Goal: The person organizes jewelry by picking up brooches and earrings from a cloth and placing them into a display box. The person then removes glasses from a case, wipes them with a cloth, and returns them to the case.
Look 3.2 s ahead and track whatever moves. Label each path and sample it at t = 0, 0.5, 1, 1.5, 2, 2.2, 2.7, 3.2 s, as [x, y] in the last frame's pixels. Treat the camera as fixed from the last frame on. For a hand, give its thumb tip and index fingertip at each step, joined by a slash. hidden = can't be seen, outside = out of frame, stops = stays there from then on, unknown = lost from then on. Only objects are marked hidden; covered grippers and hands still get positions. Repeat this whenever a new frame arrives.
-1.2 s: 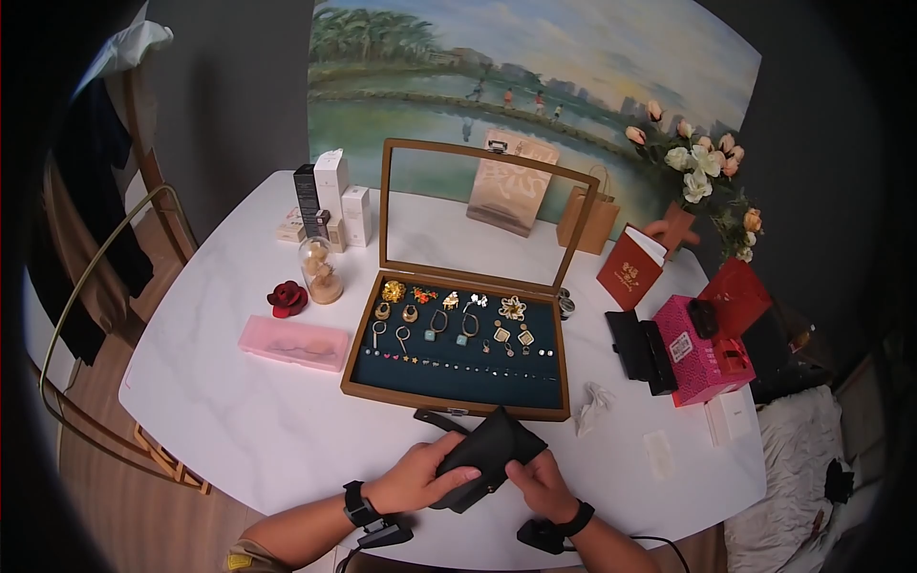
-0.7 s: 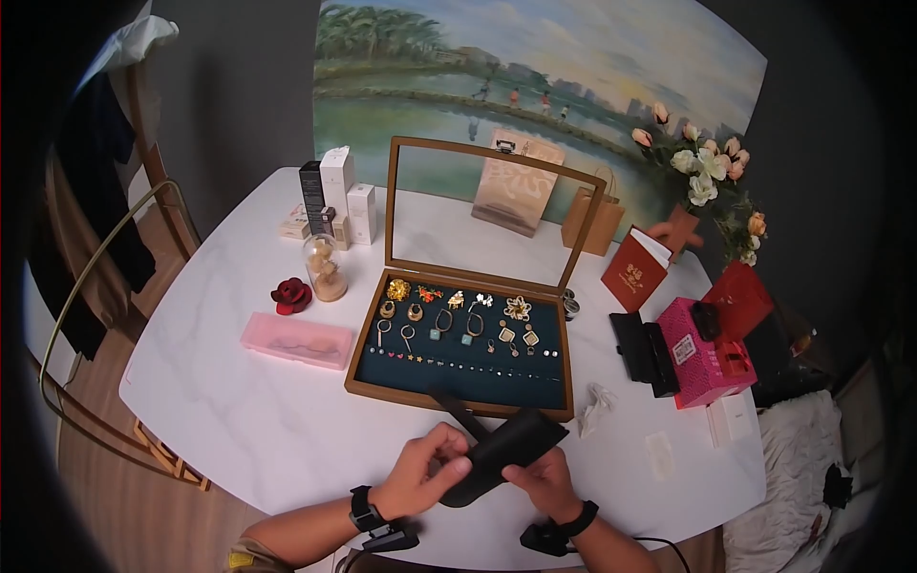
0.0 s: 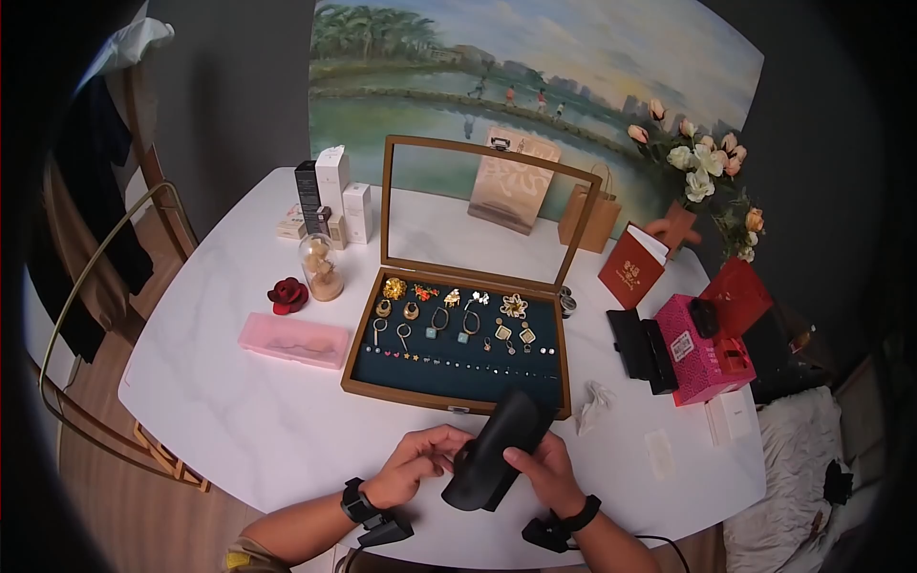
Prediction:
black leather glasses case: [497, 450] [484, 453] [478, 444] [476, 445] [478, 447] [478, 447] [486, 438] [490, 451]
left hand: [445, 459]/[472, 443] [478, 462]/[481, 443] [475, 457]/[477, 424] [474, 456]/[474, 424] [477, 469]/[479, 428] [477, 467]/[480, 430] [477, 472]/[472, 444] [474, 483]/[470, 447]
right hand: [504, 453]/[499, 433] [501, 451]/[492, 433] [493, 458]/[484, 434] [490, 466]/[480, 442] [486, 470]/[480, 449] [486, 470]/[482, 448] [490, 469]/[499, 426] [507, 454]/[515, 413]

